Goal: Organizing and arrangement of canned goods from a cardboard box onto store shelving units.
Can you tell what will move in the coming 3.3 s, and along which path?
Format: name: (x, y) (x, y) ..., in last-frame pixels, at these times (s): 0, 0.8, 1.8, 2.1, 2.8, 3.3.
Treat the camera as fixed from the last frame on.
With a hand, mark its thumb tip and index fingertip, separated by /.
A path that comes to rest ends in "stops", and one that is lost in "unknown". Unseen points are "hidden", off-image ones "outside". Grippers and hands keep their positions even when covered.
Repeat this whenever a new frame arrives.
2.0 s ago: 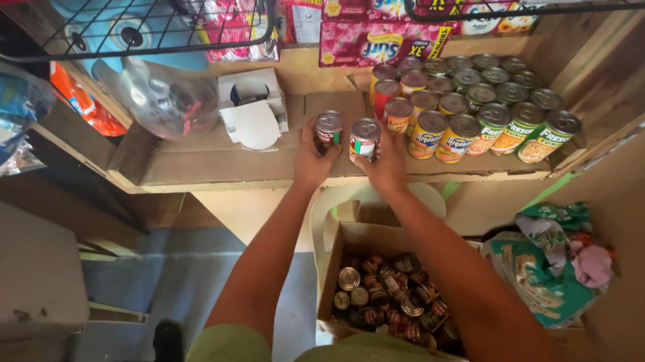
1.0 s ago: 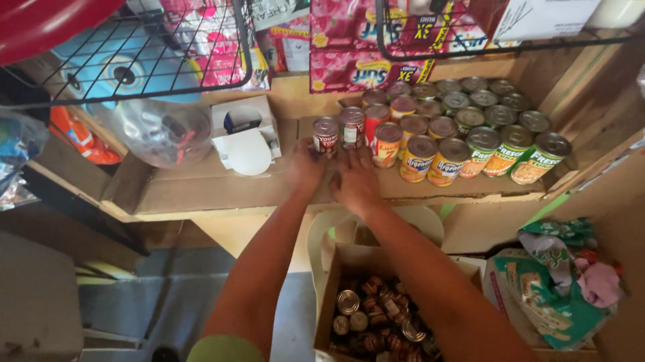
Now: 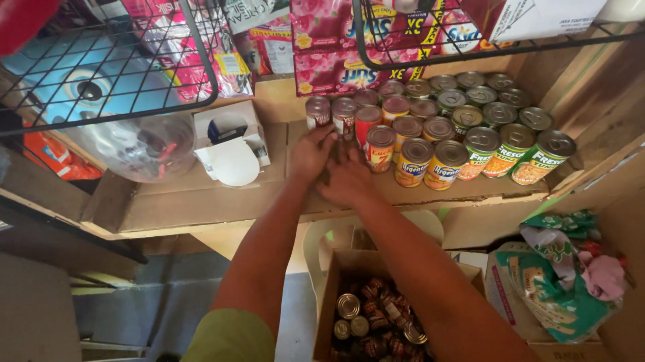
red Young's Town sardine can: hidden hidden hidden (413, 307) (443, 308) (423, 277)
red Young's Town sardine can: hidden hidden hidden hidden (406, 326) (393, 276)
left hand: (334, 135)/(332, 127) (366, 219)/(368, 210) (400, 309)/(387, 284) (415, 312)/(408, 292) (401, 339)/(407, 316) (397, 266)/(397, 260)
right hand: (316, 185)/(326, 148) (370, 248)/(365, 235) (420, 335)/(418, 324) (415, 330)/(424, 298) (432, 311)/(434, 302) (416, 280)/(415, 266)

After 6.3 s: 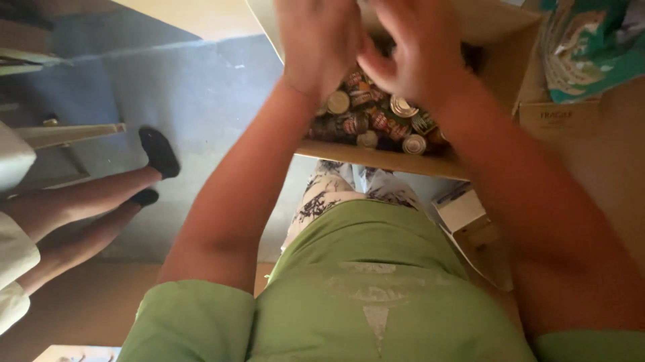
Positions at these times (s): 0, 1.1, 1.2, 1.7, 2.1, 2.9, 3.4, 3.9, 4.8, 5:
red Young's Town sardine can: hidden hidden hidden hidden (396, 83) (423, 98) (431, 102) (407, 12) outside outside
red Young's Town sardine can: hidden hidden hidden hidden hidden hidden (388, 109) (343, 24) outside outside

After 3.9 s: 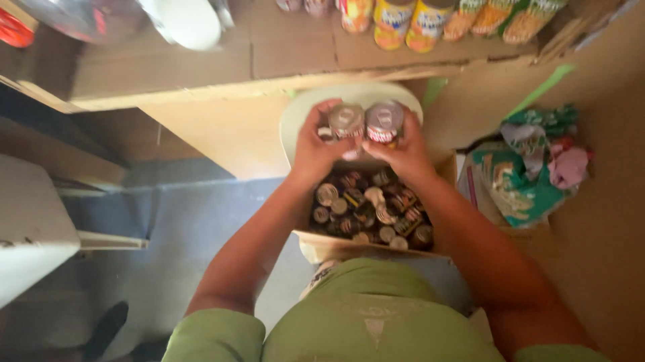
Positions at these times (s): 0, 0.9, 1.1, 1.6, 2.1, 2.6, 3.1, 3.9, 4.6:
red Young's Town sardine can: (384, 123) (340, 26) (339, 13) hidden hidden hidden hidden hidden hidden
red Young's Town sardine can: (346, 124) (302, 25) (302, 7) hidden hidden hidden hidden hidden hidden
left hand: (357, 142)/(337, 104) (306, 54)/(288, 48) (305, 52)/(301, 42) (310, 55)/(306, 47) (370, 146)/(368, 136) (381, 212)/(379, 195) (409, 217)/(392, 195) (401, 199)/(386, 188) (400, 230)/(395, 231)
right hand: (367, 144)/(388, 107) (325, 55)/(357, 45) (335, 52)/(349, 47) (354, 68)/(351, 60) (380, 145)/(381, 139) (409, 251)/(411, 245) (410, 246)/(406, 243) (410, 240)/(406, 233) (409, 210)/(415, 204)

